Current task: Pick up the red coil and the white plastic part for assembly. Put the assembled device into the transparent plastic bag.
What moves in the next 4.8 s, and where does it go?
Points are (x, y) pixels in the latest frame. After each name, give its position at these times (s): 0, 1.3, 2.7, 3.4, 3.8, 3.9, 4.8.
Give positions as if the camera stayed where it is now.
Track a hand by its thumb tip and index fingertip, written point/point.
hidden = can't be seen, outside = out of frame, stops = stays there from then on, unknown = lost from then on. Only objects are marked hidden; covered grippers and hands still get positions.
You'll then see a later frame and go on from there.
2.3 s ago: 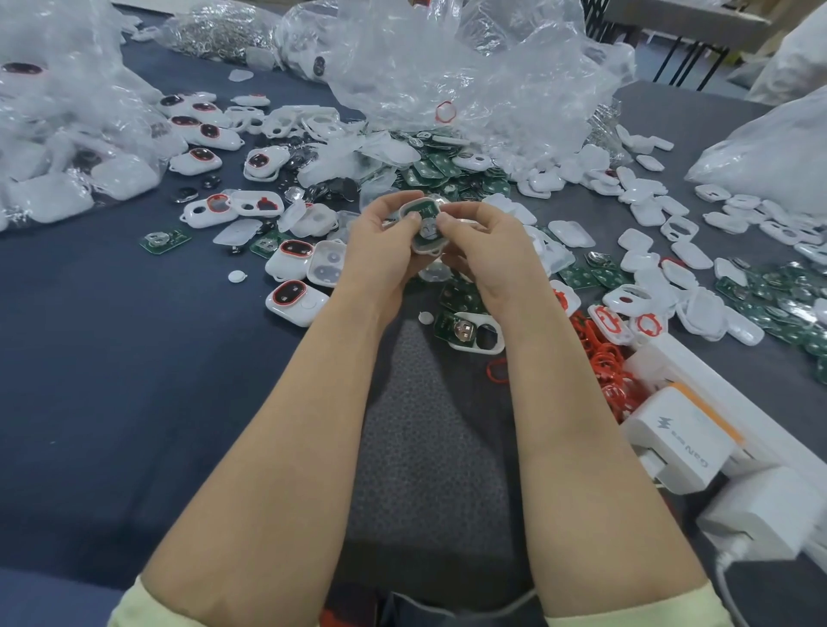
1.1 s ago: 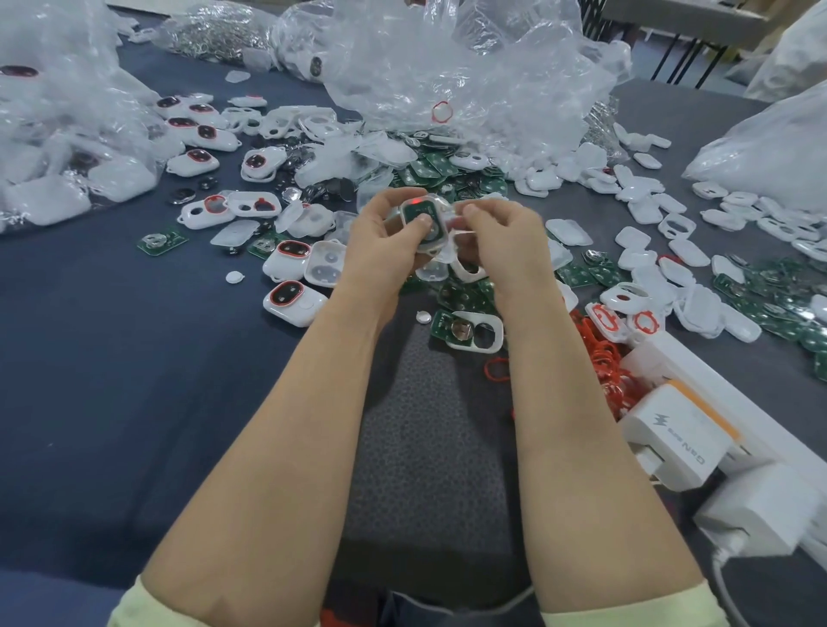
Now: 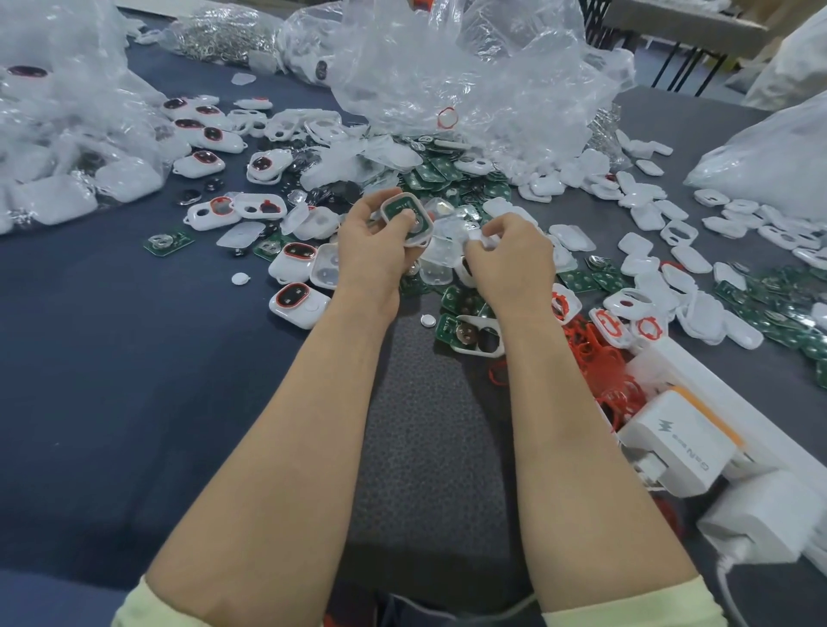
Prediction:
white device with red-rimmed black face: (406, 217) (405, 218) (398, 217) (392, 218) (437, 237) (437, 233) (427, 212)
white plastic back cover: (483, 239) (457, 198) (396, 210) (392, 212) (437, 237) (437, 233) (427, 211)
left hand: (412, 221)/(407, 196) (412, 220)/(404, 196) (361, 199)/(396, 196) (388, 211)/(392, 195) (433, 216)/(454, 203) (429, 212)/(451, 199) (424, 203)/(431, 179)
right hand: (479, 237)/(488, 225) (449, 202)/(460, 196) (399, 225)/(403, 211) (413, 217)/(405, 213) (445, 224)/(449, 221) (443, 218)/(444, 216) (439, 222)/(440, 225)

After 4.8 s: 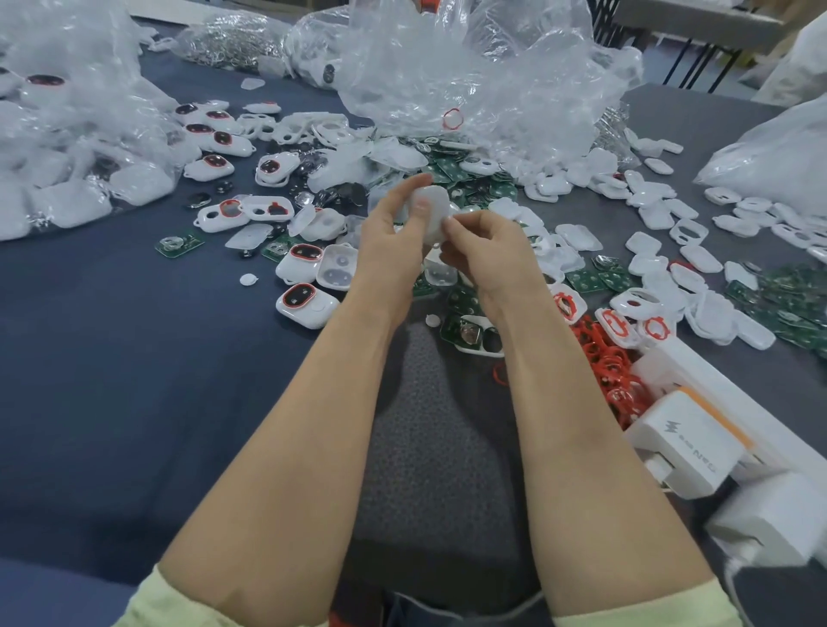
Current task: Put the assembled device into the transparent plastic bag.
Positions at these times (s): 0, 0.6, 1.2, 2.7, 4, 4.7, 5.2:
white device with red-rimmed black face: (430, 213) (449, 210) (439, 220) (451, 220) (454, 222) (450, 219) (446, 216)
white plastic back cover: (430, 212) (448, 206) hidden hidden hidden hidden hidden
left hand: (427, 204)/(434, 180) (442, 215)/(440, 233) (420, 203)/(430, 196) (455, 235)/(443, 224) (448, 236)/(445, 230) (445, 232)/(443, 227) (447, 232)/(442, 221)
right hand: (443, 223)/(444, 226) (450, 224)/(458, 223) (458, 221)/(460, 205) (449, 215)/(450, 209) (441, 217)/(452, 210) (439, 213)/(447, 206) (446, 210)/(443, 202)

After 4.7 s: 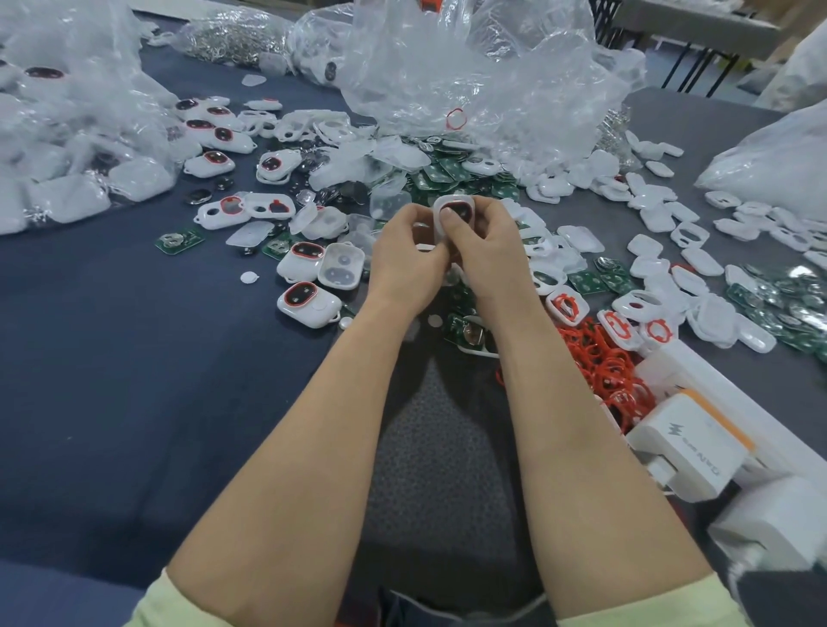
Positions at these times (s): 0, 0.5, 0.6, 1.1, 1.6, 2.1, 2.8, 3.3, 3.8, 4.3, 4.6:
left hand: (449, 231)/(447, 227) (451, 232)/(446, 221) (452, 233)/(448, 221) (453, 230)/(446, 217) (448, 235)/(449, 225) (454, 233)/(452, 218) (448, 224)/(435, 214) (449, 233)/(453, 220) (452, 234)/(452, 217) (452, 236)/(455, 225) (446, 236)/(451, 218)
right hand: (443, 213)/(451, 206) (450, 210)/(447, 202) (453, 211)/(451, 202) (455, 210)/(444, 198) (441, 215)/(453, 202) (456, 209)/(453, 201) (494, 182)/(448, 193) (444, 217)/(454, 203) (454, 210)/(449, 199) stops

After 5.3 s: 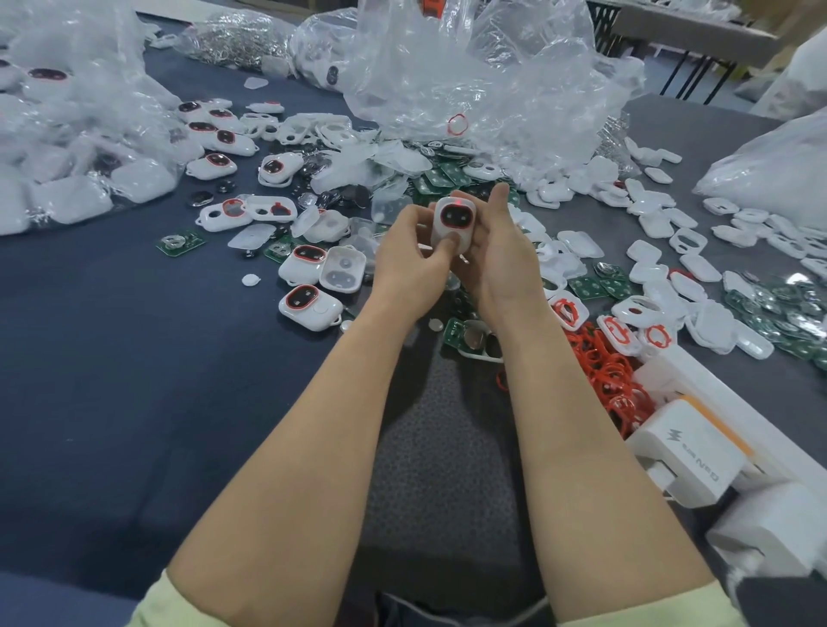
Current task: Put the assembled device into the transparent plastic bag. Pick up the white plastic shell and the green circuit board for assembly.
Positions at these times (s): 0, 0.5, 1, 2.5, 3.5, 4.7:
white device with red-rimmed black face: (454, 224) (367, 166) outside outside stops
green circuit board with coin battery: (465, 336) hidden hidden hidden (466, 234) hidden
white shell with oval opening: (487, 343) hidden hidden hidden (453, 272) hidden
left hand: (453, 235)/(444, 222) (362, 165)/(362, 173) outside (246, 180)/(254, 160) (354, 197)/(364, 187) (283, 155)/(310, 177)
right hand: (500, 187)/(448, 204) (375, 153)/(354, 167) outside (317, 204)/(321, 178) (441, 243)/(463, 248) (409, 212)/(399, 228)

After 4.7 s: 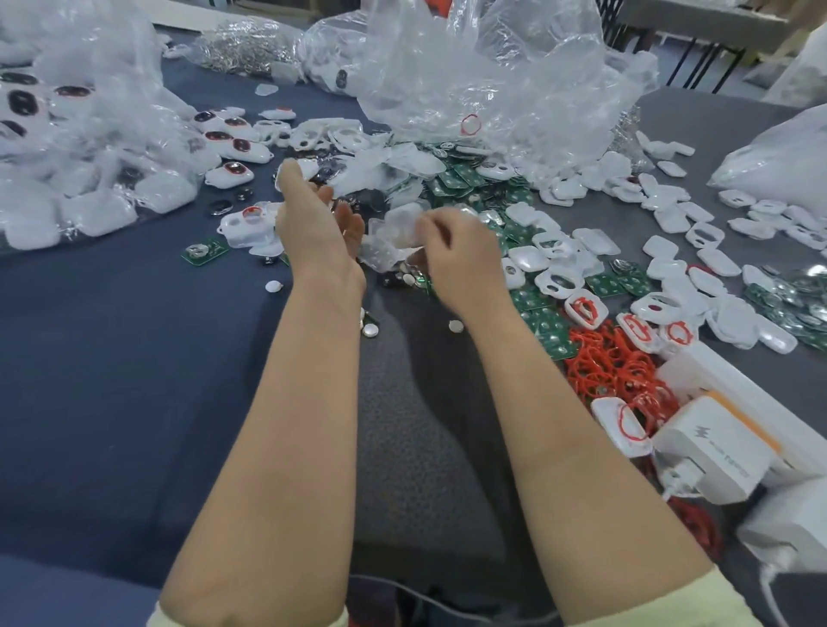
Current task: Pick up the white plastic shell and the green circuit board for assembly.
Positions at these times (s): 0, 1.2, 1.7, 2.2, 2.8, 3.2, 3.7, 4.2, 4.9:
white front shell with cutouts: hidden (410, 206) (434, 226) (429, 214) (441, 219) (458, 228) (448, 231) (430, 221) (455, 214)
red plastic ring: hidden (587, 310) (587, 310) (587, 310) (514, 256) (487, 214) (469, 227) (440, 220) (460, 224)
white shell holding red rings: (585, 308) (585, 308) (554, 278) (522, 294) stops
left hand: (304, 166)/(330, 187) (384, 170)/(421, 191) (403, 193)/(442, 218) (415, 180)/(441, 210) (439, 202)/(452, 214) (459, 219)/(468, 226) (454, 216)/(465, 233) (441, 222)/(444, 224) (455, 224)/(468, 218)
right hand: (427, 218)/(417, 233) (462, 231)/(478, 176) (544, 292)/(539, 277) (547, 261)/(543, 253) (527, 245)/(519, 245) (497, 215)/(493, 204) (471, 226)/(452, 214) (452, 228)/(444, 216) (472, 214)/(473, 213)

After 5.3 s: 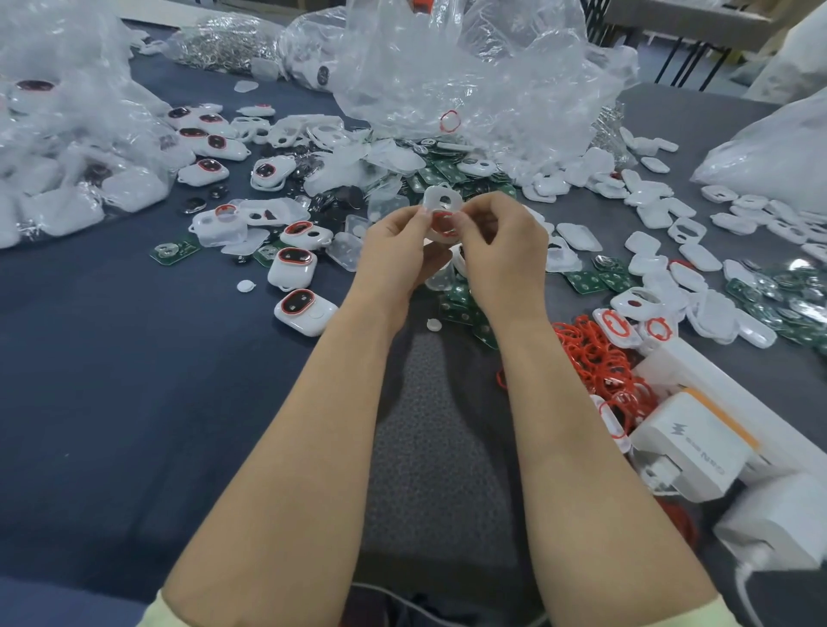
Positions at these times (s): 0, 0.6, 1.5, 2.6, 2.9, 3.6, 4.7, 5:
white front shell with cutouts: (442, 213) (444, 220) (459, 215) (267, 185) (280, 188) (413, 208) (426, 204) (439, 201)
red plastic ring: (443, 224) (444, 229) (454, 230) (275, 198) (284, 204) (416, 222) (427, 218) (439, 227)
left hand: (430, 216)/(449, 218) (439, 222)/(455, 226) (452, 232)/(468, 211) (282, 194)/(273, 199) (297, 193)/(280, 197) (401, 206)/(398, 209) (411, 208)/(417, 206) (431, 209)/(426, 205)
right hand: (457, 212)/(458, 216) (458, 217)/(459, 224) (464, 198)/(459, 210) (332, 224)/(323, 216) (325, 219)/(325, 222) (450, 208)/(443, 201) (455, 225)/(463, 212) (460, 220)/(461, 211)

